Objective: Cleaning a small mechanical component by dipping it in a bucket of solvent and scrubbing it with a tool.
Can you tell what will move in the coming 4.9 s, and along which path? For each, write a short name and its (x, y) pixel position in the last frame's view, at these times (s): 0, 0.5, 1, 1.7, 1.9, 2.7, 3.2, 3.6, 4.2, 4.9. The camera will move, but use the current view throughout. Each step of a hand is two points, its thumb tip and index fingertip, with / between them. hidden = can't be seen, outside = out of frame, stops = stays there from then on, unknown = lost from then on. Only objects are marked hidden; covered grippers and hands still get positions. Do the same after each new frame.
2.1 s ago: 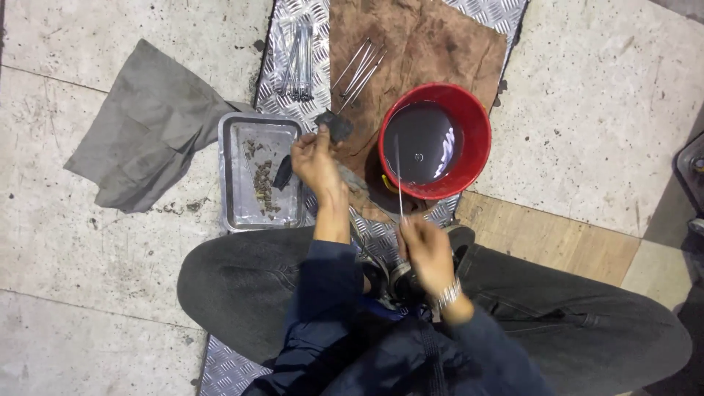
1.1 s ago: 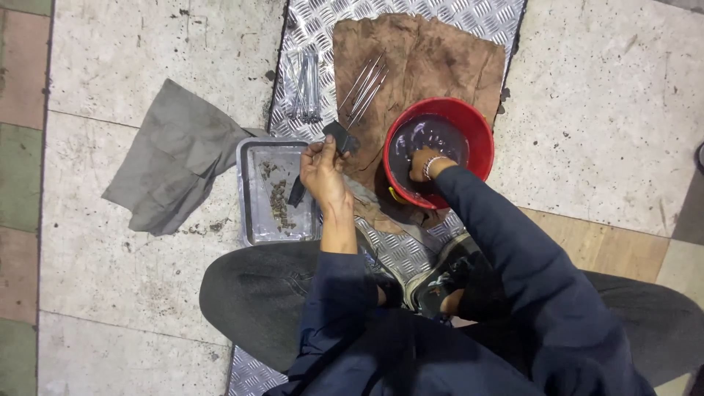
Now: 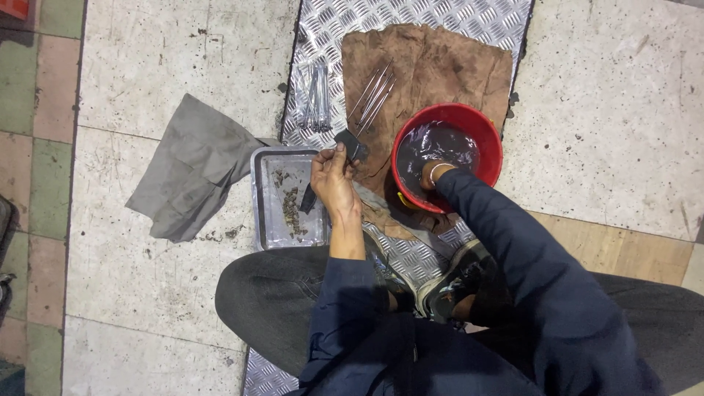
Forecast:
small black sandpaper square: (351, 144) (347, 144) (337, 136) (342, 148) (334, 149) (341, 146) (334, 142) (347, 142) (409, 159) (424, 183)
thin metal spoke: hidden hidden hidden hidden hidden hidden hidden hidden (454, 153) (440, 163)
left hand: (339, 145)/(331, 153) (337, 148)/(329, 151) (328, 139)/(319, 144) (330, 149)/(321, 158) (323, 151)/(313, 159) (329, 148)/(321, 155) (323, 141)/(314, 149) (337, 142)/(327, 148) (407, 158)/(396, 150) (426, 178)/(418, 169)
right hand: (430, 182)/(435, 184) (399, 89)/(394, 91) (376, 98)/(383, 99) (442, 170)/(441, 162) (447, 159)/(442, 149) (444, 136)/(449, 137) (430, 196)/(438, 193) (444, 176)/(445, 167) (452, 194)/(452, 175) (449, 199)/(444, 197)

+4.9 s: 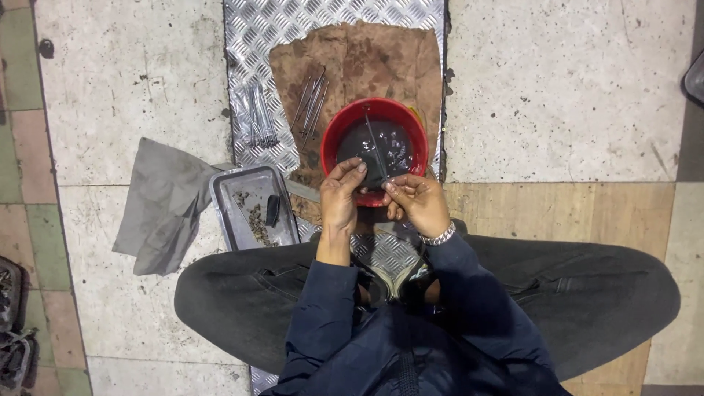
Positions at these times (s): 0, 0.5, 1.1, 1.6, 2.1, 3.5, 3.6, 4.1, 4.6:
small black sandpaper square: (368, 174) (376, 171) (377, 164) (374, 162) (401, 164) (373, 163) (373, 163) hidden hidden
thin metal spoke: (376, 152) (363, 155) (378, 159) (382, 185) (401, 192) (419, 165) (410, 160) (391, 156) (391, 178)
curled maroon and black sandpaper strip: (273, 210) (273, 210) (273, 210) (273, 210) (273, 210) hidden hidden (319, 153) (390, 156)
left hand: (364, 168)/(359, 162) (372, 170)/(366, 166) (383, 154)/(382, 152) (375, 151)/(375, 151) (402, 163)/(396, 157) (289, 194)/(278, 192) (300, 204)/(284, 203) (321, 160)/(316, 163) (365, 160)/(366, 147)
right hand: (390, 185)/(389, 184) (379, 190)/(378, 194) (388, 194)/(389, 201) (393, 219)/(387, 227) (406, 208)/(395, 216) (412, 191)/(410, 188) (405, 194)/(403, 190) (391, 199)/(387, 193) (401, 208)/(394, 197)

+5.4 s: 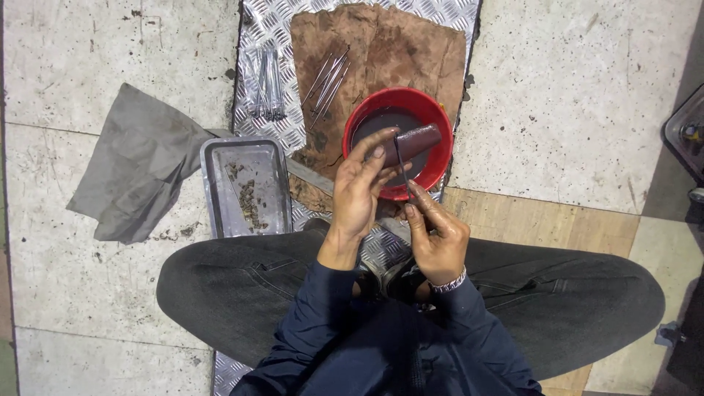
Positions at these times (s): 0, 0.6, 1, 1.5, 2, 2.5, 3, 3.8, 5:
thin metal spoke: (403, 171) (399, 175) (400, 178) (392, 171) (397, 169) (396, 168) (395, 162) (393, 170) (389, 159)
curled maroon and black sandpaper strip: (405, 145) (404, 150) (404, 151) (395, 149) (400, 153) (395, 148) (397, 152) (394, 154) (391, 152)
left hand: (381, 151)/(388, 132) (383, 155)/(390, 143) (385, 156)/(392, 144) (374, 152)/(379, 140) (383, 154)/(386, 142) (379, 154)/(384, 141) (386, 158)/(390, 147) (381, 153)/(384, 144) (381, 156)/(383, 146)
right hand: (409, 207)/(408, 185) (396, 210)/(402, 187) (399, 206)/(402, 187) (393, 208)/(392, 189) (400, 195)/(399, 175) (398, 197)/(397, 179) (394, 195)/(396, 176) (398, 196)/(396, 185) (390, 194)/(390, 181)

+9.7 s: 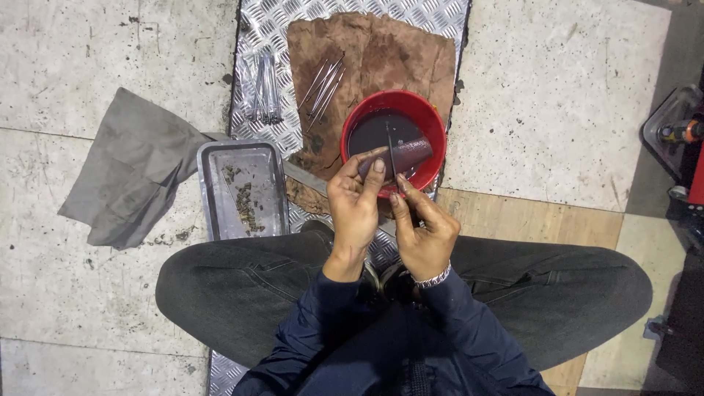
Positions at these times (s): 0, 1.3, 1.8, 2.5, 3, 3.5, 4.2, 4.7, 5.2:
thin metal spoke: (392, 155) (393, 155) (392, 128) (366, 163) (373, 167) (421, 124) (405, 141) (401, 139) (410, 114)
curled maroon and black sandpaper strip: (397, 158) (401, 159) (392, 151) (380, 143) (386, 144) stops
left hand: (382, 163)/(387, 150) (382, 161)/(388, 148) (380, 163)/(384, 148) (362, 151)/(366, 138) (369, 154)/(374, 140) (374, 152)/(378, 136) (369, 149)/(373, 135) (373, 153)/(378, 138) (371, 155)/(376, 140)
right hand: (393, 197)/(396, 185) (400, 202)/(399, 189) (405, 180)/(398, 165) (382, 205)/(370, 188) (388, 203)/(375, 184) (429, 166)/(430, 143) (413, 198)/(412, 169) (409, 193)/(409, 160) (421, 165)/(419, 135)

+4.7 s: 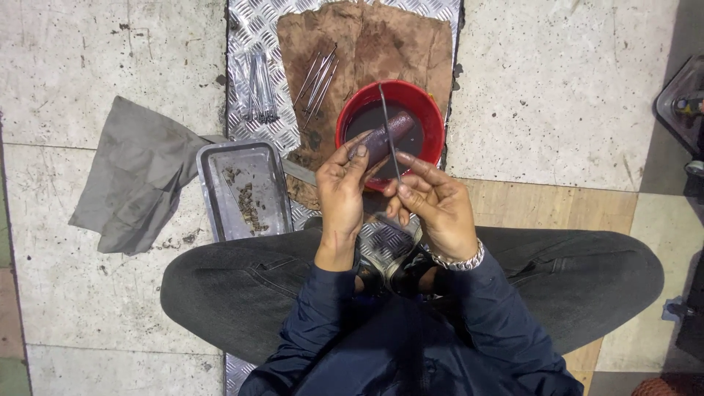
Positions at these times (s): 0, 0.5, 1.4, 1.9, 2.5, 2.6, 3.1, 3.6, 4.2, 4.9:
thin metal spoke: (389, 134) (393, 108) (391, 115) (388, 118) (374, 137) (364, 159) (385, 119) (372, 169) (422, 124) (395, 150)
curled maroon and black sandpaper strip: (382, 137) (380, 139) (378, 141) (377, 143) (381, 137) (367, 132) (378, 141) (371, 135) (361, 133) (380, 139)
left hand: (362, 150)/(367, 135) (360, 152)/(365, 136) (361, 151)/(365, 136) (361, 151)/(365, 136) (359, 150)/(363, 136) (343, 147)/(347, 133) (364, 149)/(365, 131) (354, 148)/(356, 133) (351, 149)/(350, 131) (361, 151)/(362, 134)
right hand: (401, 187)/(400, 155) (408, 159)/(405, 129) (402, 161)/(403, 125) (405, 159)/(403, 129) (391, 186)/(386, 171) (383, 206)/(375, 196) (396, 173)/(390, 161) (387, 208)/(378, 195) (426, 170)/(428, 150) (410, 208)/(405, 170)

